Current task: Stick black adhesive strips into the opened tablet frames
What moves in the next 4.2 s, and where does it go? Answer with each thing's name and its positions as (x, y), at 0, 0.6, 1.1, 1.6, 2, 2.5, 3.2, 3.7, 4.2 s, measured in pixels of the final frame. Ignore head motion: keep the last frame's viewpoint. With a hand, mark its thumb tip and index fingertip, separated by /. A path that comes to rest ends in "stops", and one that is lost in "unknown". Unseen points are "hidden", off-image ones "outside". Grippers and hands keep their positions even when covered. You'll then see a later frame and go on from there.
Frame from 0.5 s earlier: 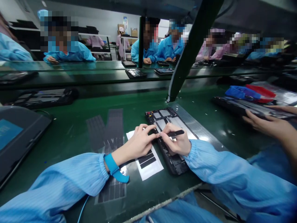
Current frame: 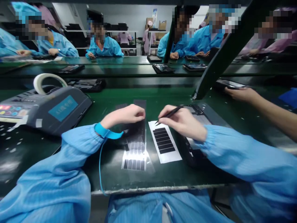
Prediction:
black tweezers: (170, 114) (143, 115) (143, 114) (184, 104) (181, 108) (183, 108) (183, 107) (183, 106) (206, 92)
black adhesive strip: hidden (136, 125) (137, 125) (183, 125) (180, 128) (178, 129) (178, 128) (178, 128) hidden
left hand: (144, 119)/(145, 121) (135, 126)/(133, 122) (136, 126)/(134, 122) (153, 118)/(149, 118) (172, 135)/(173, 134) (172, 135)/(173, 139) (169, 136)/(173, 141) (170, 142)/(175, 145) (183, 117)/(174, 122)
right hand: (159, 120)/(160, 120) (136, 119)/(138, 121) (137, 118)/(140, 119) (177, 106)/(179, 110) (176, 110)/(179, 114) (178, 108)/(179, 113) (178, 108)/(178, 111) (178, 108)/(178, 111) (198, 98)/(203, 106)

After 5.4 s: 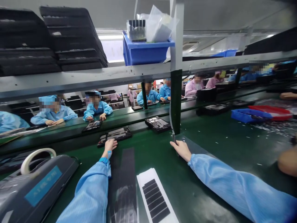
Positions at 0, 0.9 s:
opened black tablet frame: (115, 136) (108, 137)
left hand: (116, 135)/(116, 135) (154, 215)/(165, 189)
right hand: (171, 142)/(175, 148) (152, 124)/(152, 125)

